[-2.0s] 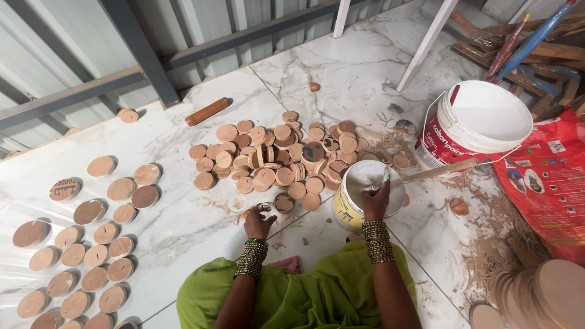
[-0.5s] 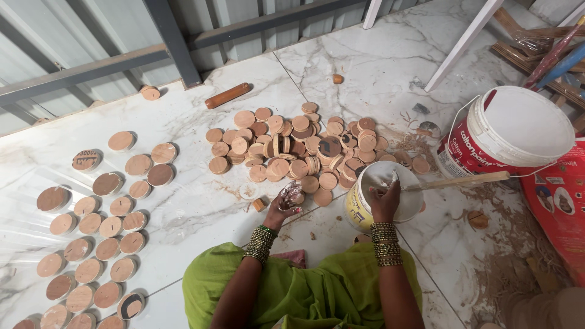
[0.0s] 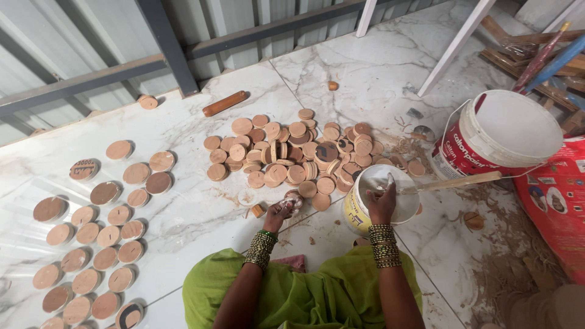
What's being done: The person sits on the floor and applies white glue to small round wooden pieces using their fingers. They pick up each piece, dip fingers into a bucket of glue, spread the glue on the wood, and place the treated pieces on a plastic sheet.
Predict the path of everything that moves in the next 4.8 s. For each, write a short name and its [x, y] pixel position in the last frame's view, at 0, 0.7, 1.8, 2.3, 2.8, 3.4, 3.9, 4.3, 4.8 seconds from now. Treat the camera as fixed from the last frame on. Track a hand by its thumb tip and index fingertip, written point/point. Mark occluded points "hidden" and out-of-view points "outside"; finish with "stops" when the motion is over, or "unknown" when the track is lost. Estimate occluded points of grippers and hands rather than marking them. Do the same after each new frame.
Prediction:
round wooden disc with dark face: [326, 152] [326, 152] [326, 152] [326, 152] [326, 152] [324, 159] [290, 159] [252, 194] [272, 201]
left hand: [294, 198]/[299, 201] [289, 200]/[291, 204] [282, 193]/[281, 208] [285, 201]/[284, 207] [313, 175]/[312, 169] [330, 161]/[332, 149] [294, 174]/[282, 150] [247, 193]/[249, 185] [270, 196]/[272, 191]
right hand: [367, 191]/[389, 173] [366, 188]/[389, 173] [352, 184]/[383, 171] [353, 206]/[387, 186] [361, 210]/[386, 196] [357, 217]/[381, 204] [360, 211]/[378, 198] [366, 217]/[383, 202] [363, 203]/[369, 190]

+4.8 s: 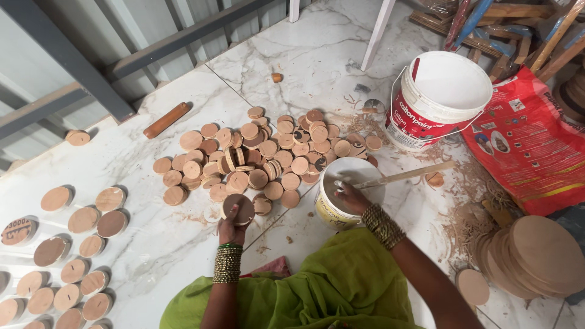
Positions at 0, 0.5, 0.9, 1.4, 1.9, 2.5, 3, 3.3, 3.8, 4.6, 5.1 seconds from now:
round wooden disc with dark face: [238, 209] [255, 204] [254, 196] [271, 205] [276, 202] [273, 203] [274, 201] [269, 203] [272, 202] [270, 198] [280, 202]
left hand: [236, 205]/[237, 199] [260, 208]/[256, 200] [262, 202]/[256, 193] [275, 209]/[266, 197] [283, 206]/[271, 196] [281, 209]/[267, 195] [280, 208]/[263, 193] [277, 207]/[263, 193] [278, 207]/[265, 194] [276, 208]/[264, 199] [278, 214]/[274, 205]
right hand: [328, 188]/[331, 174] [329, 198]/[327, 195] [344, 195]/[338, 192] [366, 177]/[358, 168] [308, 203]/[301, 191] [293, 209]/[282, 190] [300, 202]/[292, 185] [284, 218]/[265, 206] [284, 216]/[266, 204] [342, 180]/[337, 166] [335, 193]/[331, 195]

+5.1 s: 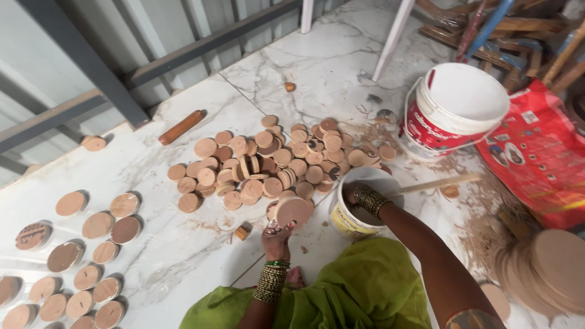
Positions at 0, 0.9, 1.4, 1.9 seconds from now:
right hand: [347, 203]/[343, 205] [372, 187]/[361, 189] [331, 199]/[317, 187] [321, 210]/[309, 193]

